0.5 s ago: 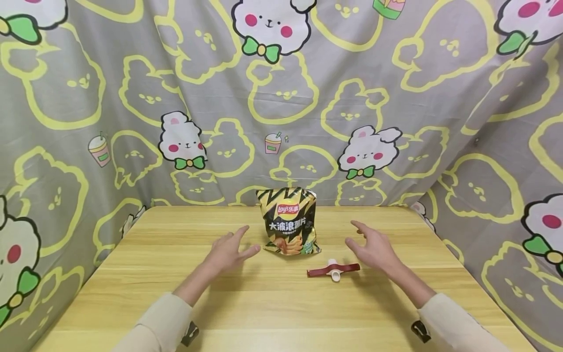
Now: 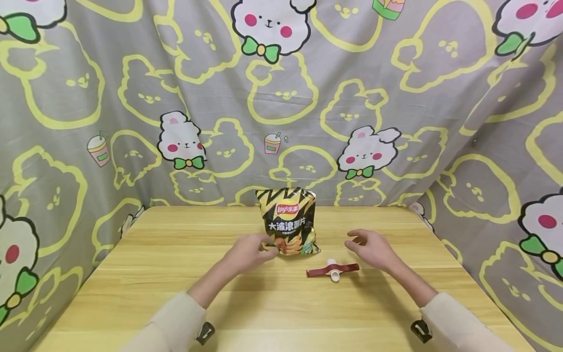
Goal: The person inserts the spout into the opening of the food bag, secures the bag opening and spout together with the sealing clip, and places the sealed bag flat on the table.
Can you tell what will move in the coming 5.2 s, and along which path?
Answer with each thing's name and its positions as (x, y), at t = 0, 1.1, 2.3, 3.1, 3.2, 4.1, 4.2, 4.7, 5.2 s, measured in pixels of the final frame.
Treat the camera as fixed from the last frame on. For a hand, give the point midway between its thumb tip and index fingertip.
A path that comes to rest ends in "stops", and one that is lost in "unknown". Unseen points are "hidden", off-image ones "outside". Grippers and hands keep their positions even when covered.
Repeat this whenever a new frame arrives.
red sealing clip: (333, 269) (333, 269) (333, 267) (331, 266) (331, 268) (328, 263) (328, 263) (326, 260) (324, 260)
white plastic spout: (333, 271) (333, 271) (336, 269) (335, 265) (335, 267) (332, 261) (332, 260) (330, 255) (331, 254)
left hand: (277, 250) (314, 264) (318, 263) (313, 272) (312, 273) (309, 266) stops
right hand: (348, 241) (350, 262) (350, 271) (351, 269) (350, 269) (344, 266) (342, 265) (337, 265) (333, 264)

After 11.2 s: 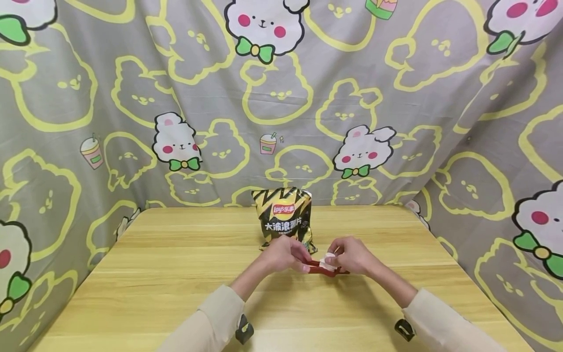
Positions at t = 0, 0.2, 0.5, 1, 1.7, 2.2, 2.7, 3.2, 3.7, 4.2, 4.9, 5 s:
white plastic spout: (328, 261) (328, 261) (328, 261) (328, 260) (328, 253) (329, 243) (329, 235) (328, 233) (330, 226) (328, 204) (315, 195) (313, 195)
left hand: (310, 268) (309, 270) (306, 273) (296, 275) (298, 255) (293, 230) (289, 202) (289, 182) (290, 192) (290, 196) stops
right hand: (329, 262) (329, 262) (328, 260) (327, 259) (328, 253) (329, 241) (329, 233) (327, 231) (329, 223) (327, 202) (316, 189) (314, 190)

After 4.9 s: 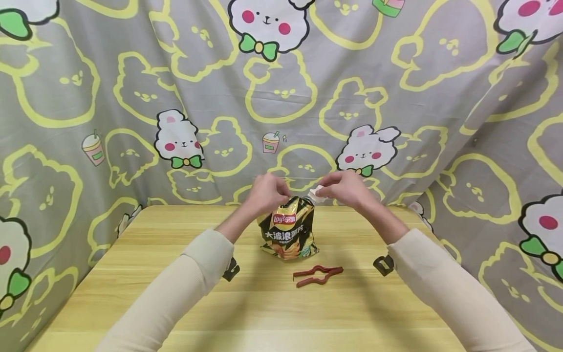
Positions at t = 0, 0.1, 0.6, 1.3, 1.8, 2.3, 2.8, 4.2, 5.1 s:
right hand: (318, 189) (317, 190) (313, 193) (312, 195) (309, 198) (307, 198) (308, 197) (327, 232) (333, 276)

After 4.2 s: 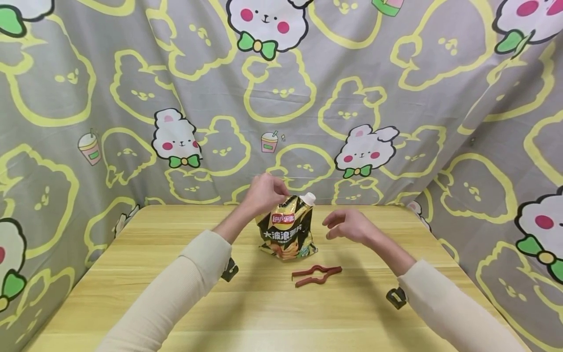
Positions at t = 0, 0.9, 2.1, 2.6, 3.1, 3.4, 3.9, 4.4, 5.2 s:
red sealing clip: (317, 275) (317, 275) (317, 274) (322, 265) (330, 247) (333, 233) (335, 219) (328, 214) (321, 212)
right hand: (326, 232) (331, 276) (334, 278) (337, 270) (347, 251) (350, 240) (353, 228) (345, 223) (336, 221)

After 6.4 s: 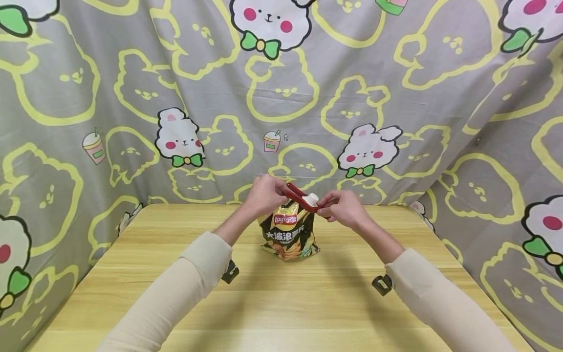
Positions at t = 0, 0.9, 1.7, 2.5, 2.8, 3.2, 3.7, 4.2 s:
right hand: (320, 210) (319, 210) (319, 212) (312, 212) stops

